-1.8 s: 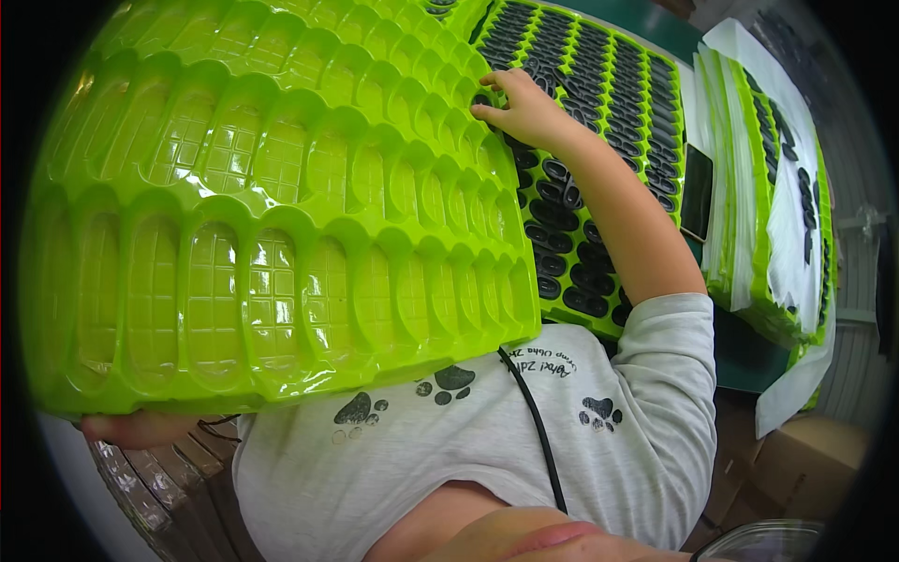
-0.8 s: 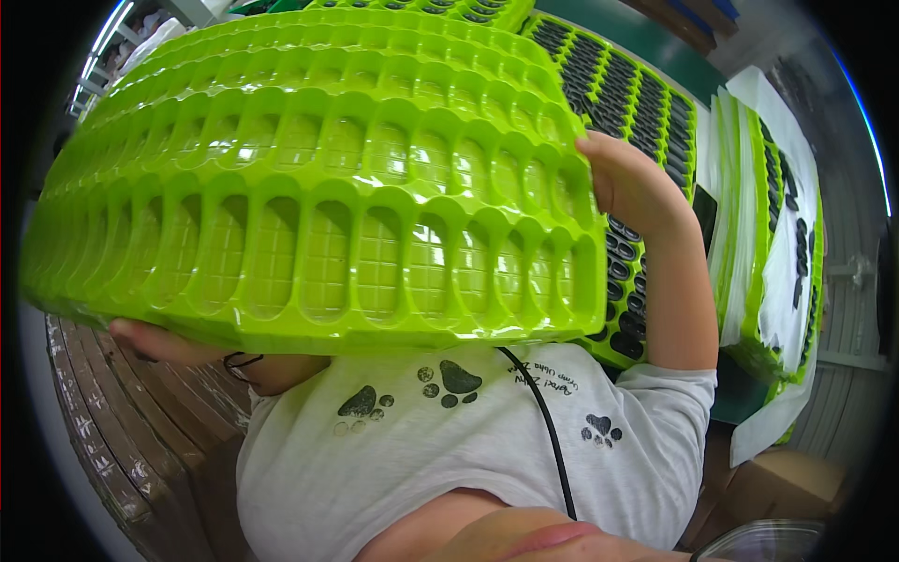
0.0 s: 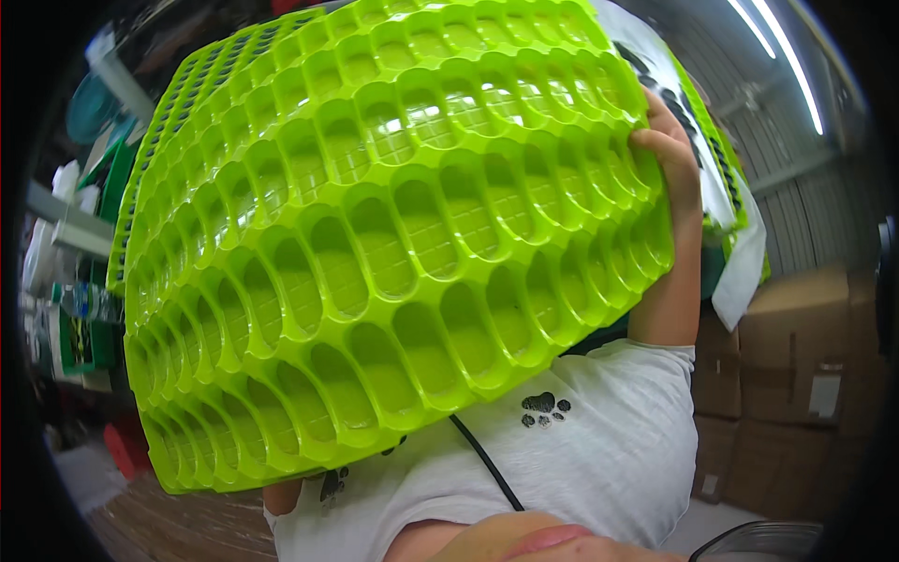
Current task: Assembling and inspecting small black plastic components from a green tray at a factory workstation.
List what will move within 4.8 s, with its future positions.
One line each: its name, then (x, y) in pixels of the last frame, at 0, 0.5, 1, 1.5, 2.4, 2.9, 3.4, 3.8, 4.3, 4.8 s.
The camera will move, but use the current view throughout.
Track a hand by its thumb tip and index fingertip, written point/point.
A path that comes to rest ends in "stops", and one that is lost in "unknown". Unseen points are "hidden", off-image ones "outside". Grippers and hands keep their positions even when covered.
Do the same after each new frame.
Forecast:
empty green plastic tray: (386, 225) (599, 359) (656, 426) (620, 418) (588, 380) hidden hidden hidden hidden hidden
handful of black oval plastic parts: hidden hidden (580, 261) (472, 188) (374, 154) (440, 136) (483, 124) (467, 111) (464, 121) (478, 137)
left hand: (355, 382)/(326, 338) (426, 377)/(444, 326) (584, 277)/(621, 277) (488, 204)/(506, 195) (388, 127)/(396, 138) (446, 104)/(457, 110) (501, 129)/(501, 114) (477, 107)/(483, 102) (466, 106)/(482, 113) (492, 144)/(498, 130)
right hand: (638, 140)/(611, 84) (739, 470)/(752, 454) (680, 534)/(682, 517) (647, 477)/(657, 470) (605, 293)/(602, 285) (511, 125)/(516, 105) (525, 124)/(521, 119) (526, 115)/(519, 110) (509, 137)/(506, 116) (514, 125)/(508, 118)

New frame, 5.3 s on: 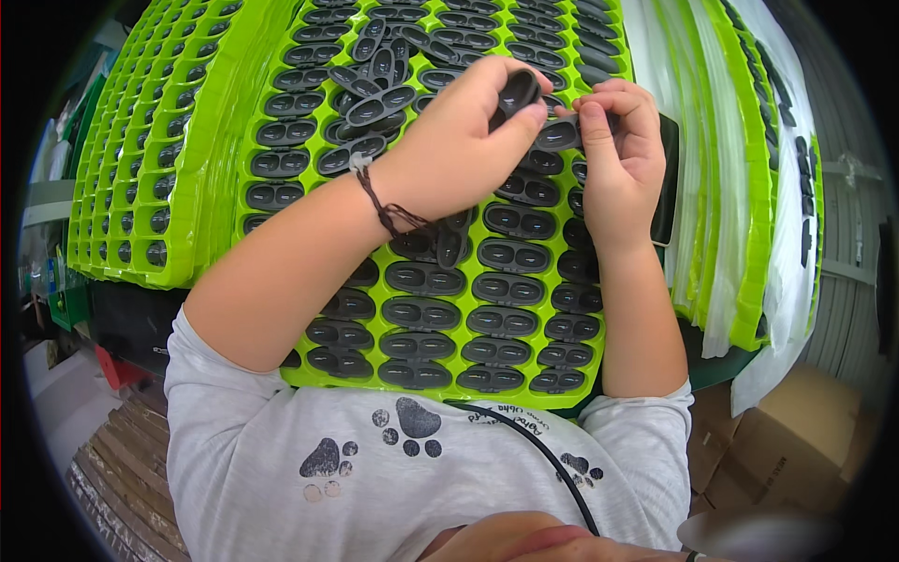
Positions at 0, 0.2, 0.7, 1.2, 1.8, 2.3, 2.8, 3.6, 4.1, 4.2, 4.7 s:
handful of black oval plastic parts: (517, 96) (500, 100) (494, 91) (481, 78) (500, 99) (482, 86) (483, 84) (486, 82) (484, 82) (486, 85) (493, 93)
black oval plastic shell: (601, 124) (604, 121) (590, 86) (570, 76) (563, 97) (552, 98) (536, 111) (539, 105) (538, 111) (539, 112) (543, 121)
left hand: (541, 122)/(544, 95) (562, 126)/(557, 108) (556, 120)/(557, 94) (542, 80)/(551, 66) (564, 131)/(573, 83) (536, 96)/(545, 78) (531, 98)/(542, 89) (529, 104)/(542, 82) (531, 102)/(541, 93) (533, 103)/(542, 97) (537, 114)/(547, 106)
right hand: (583, 108)/(586, 103) (588, 107)/(594, 98) (573, 115)/(593, 98) (569, 134)/(589, 118) (576, 120)/(603, 103) (565, 119)/(574, 91) (552, 119)/(553, 105) (543, 123)/(551, 99) (546, 121)/(551, 112) (547, 123)/(551, 115) (550, 132)/(557, 128)

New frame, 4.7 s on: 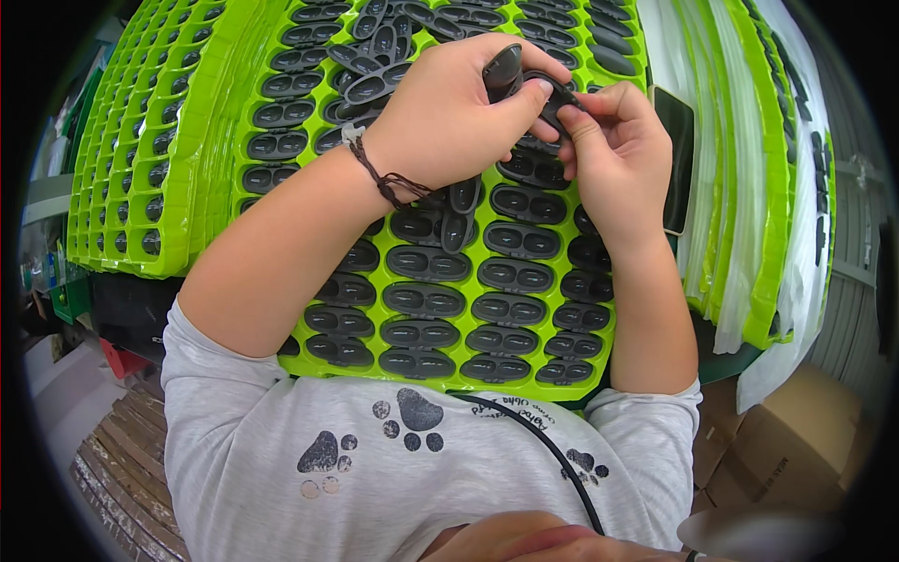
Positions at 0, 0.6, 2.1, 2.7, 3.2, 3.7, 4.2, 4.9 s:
handful of black oval plastic parts: (501, 70) (472, 40) (473, 89) (484, 107) (492, 104) (474, 54) (490, 94) (450, 34)
black oval plastic shell: (555, 101) (569, 86) (605, 121) (582, 121) (581, 121) (604, 88) (580, 113) (620, 61)
left hand: (549, 93)/(559, 85) (540, 55)/(550, 68) (569, 157)/(581, 97) (567, 154)/(576, 108) (565, 149)/(575, 111) (560, 84)/(560, 62) (569, 131)/(575, 98) (526, 39)/(527, 24)
right hand: (563, 113)/(570, 109) (565, 110)/(580, 83) (571, 150)/(621, 117) (570, 127)/(609, 109) (575, 124)/(601, 111) (578, 111)/(651, 84) (559, 139)/(627, 122) (633, 83)/(647, 77)

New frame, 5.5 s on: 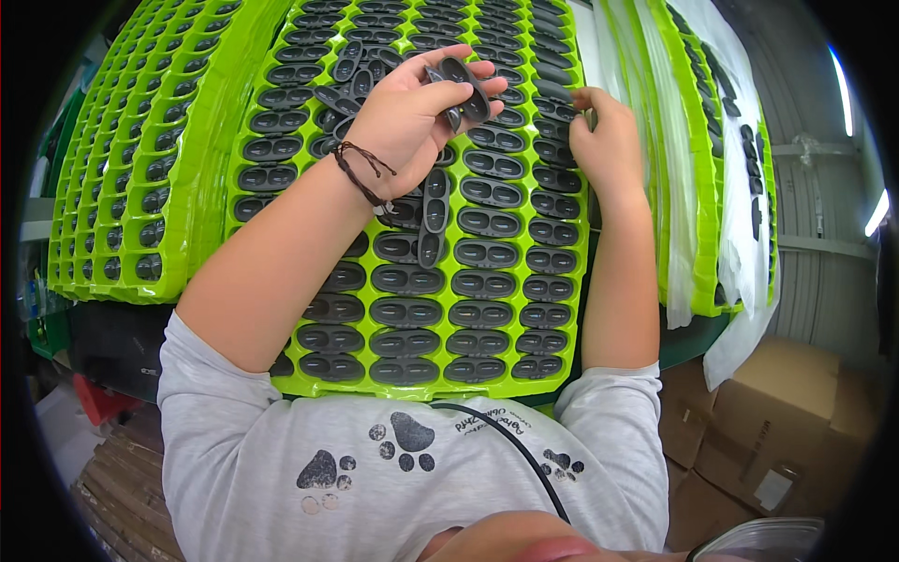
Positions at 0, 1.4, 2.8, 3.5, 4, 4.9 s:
handful of black oval plastic parts: (458, 93) (451, 86) (461, 105) (464, 113) stops
black oval plastic shell: (559, 110) (541, 125) (523, 122) (520, 137) (511, 143) (513, 153)
left hand: (468, 82)/(470, 54) (504, 91)/(500, 75) (513, 127)/(515, 100) (513, 134)/(516, 121) (507, 128)/(510, 120) (505, 134)/(505, 132)
right hand: (583, 114)/(576, 104) (541, 140)/(548, 124) (534, 139)/(546, 107) (526, 149)/(535, 125) (517, 148)/(512, 135) (520, 152)/(516, 137)

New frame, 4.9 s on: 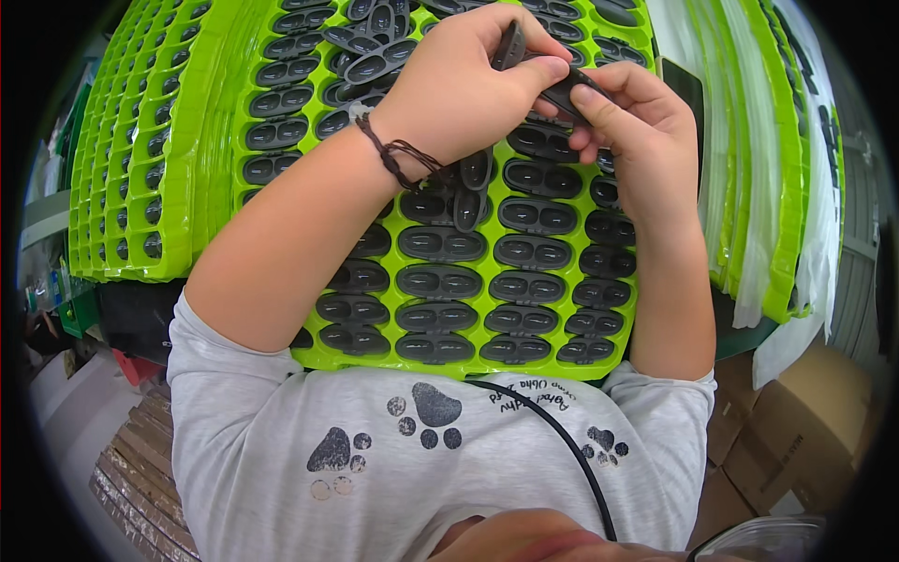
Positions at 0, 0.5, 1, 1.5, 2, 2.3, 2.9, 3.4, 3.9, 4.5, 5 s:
handful of black oval plastic parts: (508, 46) (510, 31) (509, 79) (521, 97) (507, 98) (515, 91) (522, 98) (494, 67) (492, 60) (511, 78) (485, 61)
black oval plastic shell: (572, 93) (616, 73) (616, 93) (602, 102) (620, 85) (591, 93) (585, 89) (546, 47) (542, 43) (567, 71) (547, 76)
left hand: (561, 72)/(560, 70) (579, 46)/(575, 44) (590, 116)/(600, 79) (593, 123)/(614, 99) (585, 133)/(609, 104) (586, 135)/(602, 97) (592, 114)/(616, 77) (552, 71)/(565, 39) (555, 72)/(564, 42) (567, 102)/(596, 52) (537, 73)/(551, 53)
right hand: (580, 95)/(574, 77) (590, 94)/(621, 67) (592, 103)/(644, 79) (596, 104)/(632, 88) (597, 99)/(678, 78) (590, 104)/(645, 82) (600, 96)/(623, 76) (666, 113)/(697, 123) (668, 112)/(701, 120) (593, 78)/(587, 81) (559, 115)/(580, 92)

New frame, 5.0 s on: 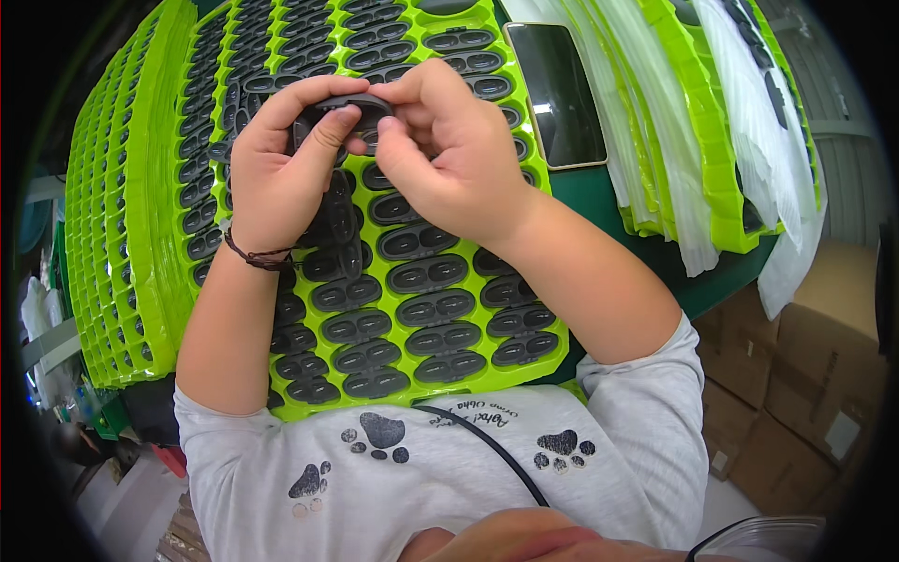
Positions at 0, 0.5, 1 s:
handful of black oval plastic parts: (302, 135) (294, 105) hidden
black oval plastic shell: (354, 118) (352, 83) (436, 4)
left hand: (349, 119)/(358, 92) (350, 77)/(337, 53) outside
right hand: (372, 149)/(386, 116) (377, 90)/(393, 74) (350, 144)/(355, 97)

